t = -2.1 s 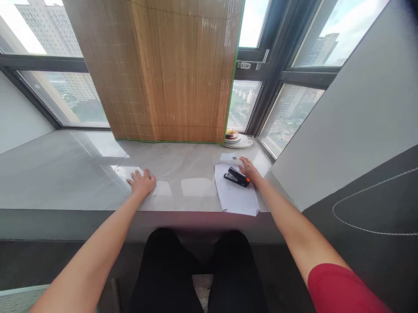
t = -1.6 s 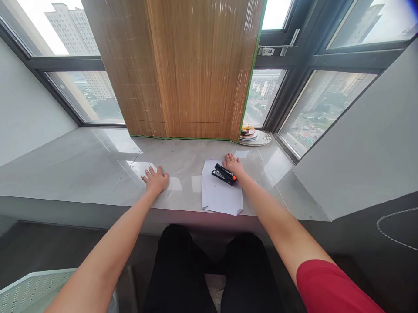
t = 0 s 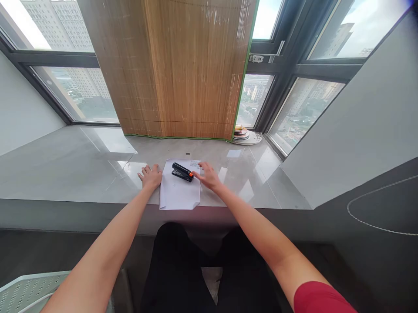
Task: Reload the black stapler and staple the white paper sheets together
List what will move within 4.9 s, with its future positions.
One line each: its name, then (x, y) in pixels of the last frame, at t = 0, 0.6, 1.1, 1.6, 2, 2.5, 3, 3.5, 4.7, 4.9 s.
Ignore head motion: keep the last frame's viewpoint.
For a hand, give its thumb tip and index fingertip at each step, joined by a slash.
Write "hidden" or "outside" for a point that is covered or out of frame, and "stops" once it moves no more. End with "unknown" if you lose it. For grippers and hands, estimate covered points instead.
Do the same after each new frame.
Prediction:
black stapler with orange button: (183, 172) (215, 172) (224, 169) (220, 176) (220, 176) (222, 177) (221, 178) (221, 178) (202, 174) (200, 178)
white paper sheets: (180, 185) (214, 186) (221, 184) stops
left hand: (159, 170)/(156, 167) (161, 170)/(156, 166) (162, 170)/(156, 166) (162, 170)/(156, 166) (162, 170)/(156, 166) (162, 170)/(156, 167) (207, 178)/(205, 170) (208, 183)/(206, 177) (181, 169)/(190, 165) (182, 169)/(190, 165)
right hand: (196, 171)/(199, 166) (215, 177)/(218, 176) (224, 174)/(228, 175) (222, 178)/(224, 176) (223, 180)/(223, 177) (238, 179)/(236, 180) (237, 176)/(244, 185) (234, 178)/(238, 183) (203, 183)/(195, 180) (200, 187)/(191, 184)

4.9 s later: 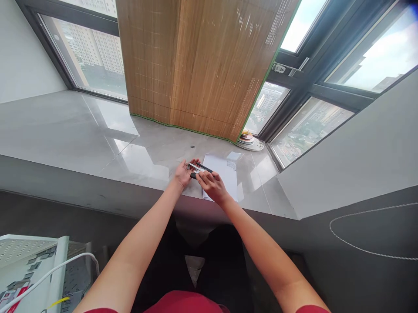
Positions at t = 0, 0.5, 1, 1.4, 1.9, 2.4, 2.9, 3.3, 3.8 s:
black stapler with orange button: (202, 171) (225, 173) stops
small strip of staples: hidden hidden (196, 175) (217, 176) (244, 178) (247, 166) (250, 159) stops
left hand: (186, 160)/(194, 158) (188, 161)/(185, 166) (195, 161)/(204, 165) (216, 168)/(230, 176) (185, 164)/(181, 158) (184, 166)/(179, 160) (184, 166)/(180, 161) (188, 158)/(188, 153) (191, 156)/(195, 156)
right hand: (201, 180)/(193, 176) (225, 176)/(225, 170) (216, 178)/(216, 180) (216, 183)/(215, 180) (246, 179)/(240, 177) (252, 160)/(247, 159) (250, 175)/(248, 175) (246, 176)/(244, 177) (246, 176)/(244, 177)

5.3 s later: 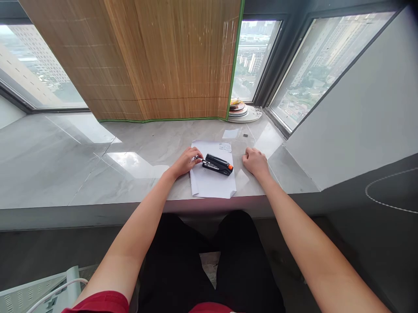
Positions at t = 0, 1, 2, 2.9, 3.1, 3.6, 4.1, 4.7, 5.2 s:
black stapler with orange button: (218, 164) (218, 164) (213, 164) (214, 165) (218, 167) (240, 145) (237, 145) stops
left hand: (201, 160)/(203, 160) (200, 161)/(202, 160) (202, 167)/(203, 153) (209, 145)/(210, 142) (212, 144)/(213, 145) (210, 142)/(212, 145) (221, 154)/(227, 152) (225, 161)/(235, 157) (225, 161)/(235, 157)
right hand: (247, 156)/(245, 158) (247, 156)/(244, 158) (212, 169)/(210, 161) (217, 169)/(213, 162) (220, 171)/(216, 165) (243, 147)/(239, 142) (232, 143)/(231, 144) (231, 140)/(228, 142) (229, 140)/(227, 142)

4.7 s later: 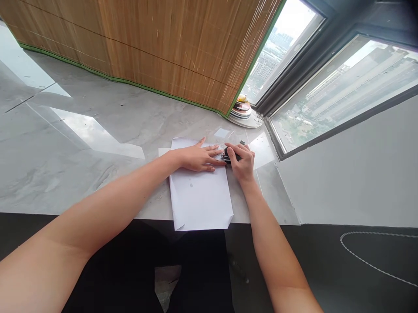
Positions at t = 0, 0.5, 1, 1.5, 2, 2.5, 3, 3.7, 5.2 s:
black stapler with orange button: (231, 156) (230, 156) (230, 156) (229, 158) (236, 154) (239, 153) (185, 159) (121, 147) (121, 147)
white paper sheets: (200, 184) (200, 185) (200, 185) (200, 185) (198, 185) (199, 186) (197, 185) (197, 185) (236, 184)
left hand: (215, 171)/(226, 167) (214, 171)/(226, 168) (214, 171)/(225, 168) (214, 171)/(222, 171) (213, 170)/(225, 165) (216, 167)/(225, 154) (156, 90)/(155, 115) (161, 96)/(157, 116) (126, 127)/(126, 121)
right hand: (229, 146)/(224, 146) (227, 147)/(222, 147) (225, 147)/(221, 149) (221, 150)/(218, 153) (242, 143)/(236, 146) (237, 152)/(238, 146) (186, 160)/(185, 155) (230, 157)/(228, 163) (256, 159)/(252, 162)

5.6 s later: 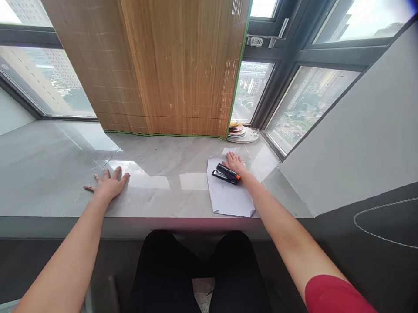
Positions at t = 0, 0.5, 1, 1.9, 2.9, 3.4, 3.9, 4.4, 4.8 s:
black stapler with orange button: (226, 174) (226, 174) (226, 174) (153, 174) (199, 174) (207, 180) stops
white paper sheets: (229, 188) (162, 190) (160, 189) (159, 190) (205, 189) stops
left hand: (131, 172)/(122, 168) (129, 173)/(120, 168) (130, 173)/(121, 168) (128, 172)/(121, 169) (128, 172)/(120, 169) (128, 172)/(120, 168) (156, 174)/(159, 171) (195, 188)/(190, 174) (194, 187)/(189, 172)
right hand: (223, 161)/(226, 154) (162, 163)/(163, 156) (216, 162)/(218, 168) (150, 180)/(151, 173) (198, 179)/(198, 172) (212, 178)/(210, 172) (221, 179)/(223, 179) (219, 178)/(226, 182) (212, 184)/(212, 174)

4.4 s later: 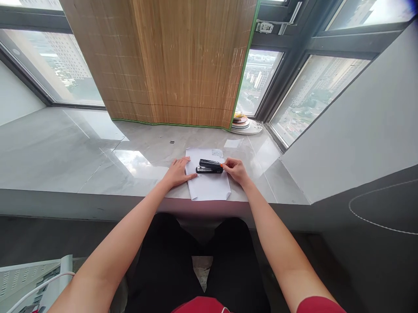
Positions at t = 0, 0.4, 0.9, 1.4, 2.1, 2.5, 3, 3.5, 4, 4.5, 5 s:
black stapler with orange button: (210, 166) (210, 166) (195, 172) (209, 166) stops
small strip of staples: hidden hidden hidden hidden (200, 173) (243, 142) (239, 143) stops
small strip of staples: (172, 142) (172, 142) (172, 142) (172, 142) (172, 142) (172, 142) (172, 142) (172, 142) (178, 147) (186, 154) (196, 162)
left hand: (197, 175)/(193, 162) (196, 173)/(192, 160) (178, 161)/(187, 157) (165, 159)/(162, 170) (182, 162)/(185, 157) (165, 167)/(167, 167) (164, 167)/(166, 169) (169, 154)/(171, 150) (172, 157)/(178, 154) (179, 152)/(181, 152) (195, 162)/(196, 162)
right hand: (220, 165)/(227, 170) (213, 170)/(214, 161) (206, 178)/(194, 177) (209, 169)/(210, 164) (206, 174)/(202, 175) (245, 142)/(243, 144) (240, 150)/(239, 151) (231, 162)/(230, 165) (231, 162)/(230, 166) (213, 167)/(215, 166) (212, 169)/(209, 160)

